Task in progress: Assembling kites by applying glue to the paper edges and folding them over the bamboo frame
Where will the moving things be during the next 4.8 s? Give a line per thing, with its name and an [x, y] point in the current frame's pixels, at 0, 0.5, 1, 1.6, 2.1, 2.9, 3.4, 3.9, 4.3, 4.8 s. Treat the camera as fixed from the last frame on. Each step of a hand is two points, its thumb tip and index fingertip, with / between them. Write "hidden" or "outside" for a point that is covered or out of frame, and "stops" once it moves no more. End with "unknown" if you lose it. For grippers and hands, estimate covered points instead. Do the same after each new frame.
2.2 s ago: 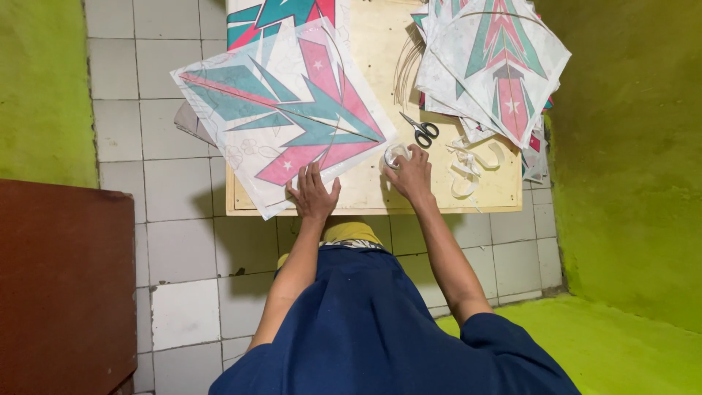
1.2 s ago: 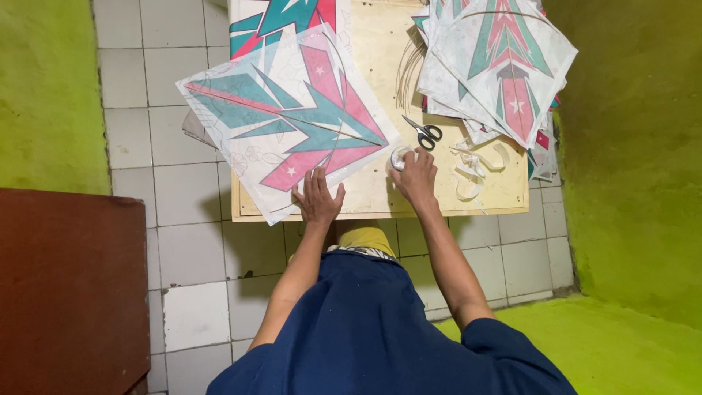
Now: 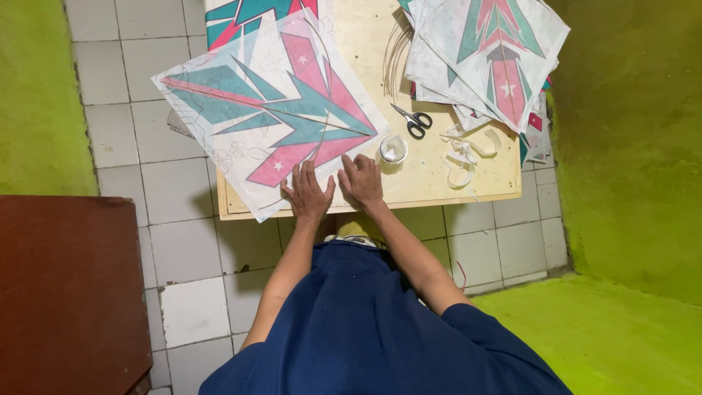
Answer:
right hand: [339, 171]/[341, 157] [340, 170]/[343, 154] [339, 171]/[340, 156] [340, 169]/[345, 153] [347, 176]/[352, 158] [346, 174]/[351, 155] [343, 177]/[348, 159] [343, 176]/[349, 156] [375, 157]/[391, 141] [380, 162]/[386, 153]

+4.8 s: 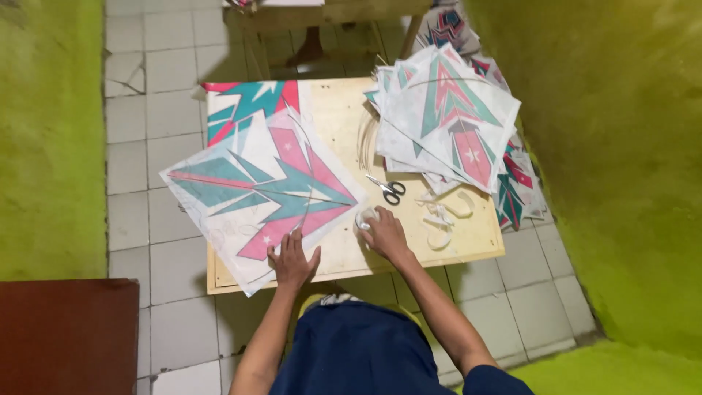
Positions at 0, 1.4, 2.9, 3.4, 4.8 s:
right hand: [360, 232]/[366, 222] [358, 233]/[368, 228] [325, 240]/[338, 220] [324, 240]/[330, 226] [345, 235]/[339, 222]

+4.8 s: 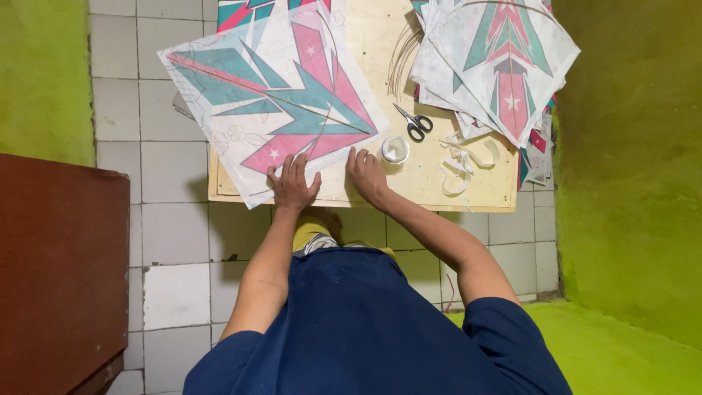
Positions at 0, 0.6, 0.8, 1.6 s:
right hand: [356, 163]/[352, 148] [358, 162]/[356, 146] [354, 168]/[343, 146] [380, 169]/[390, 153]

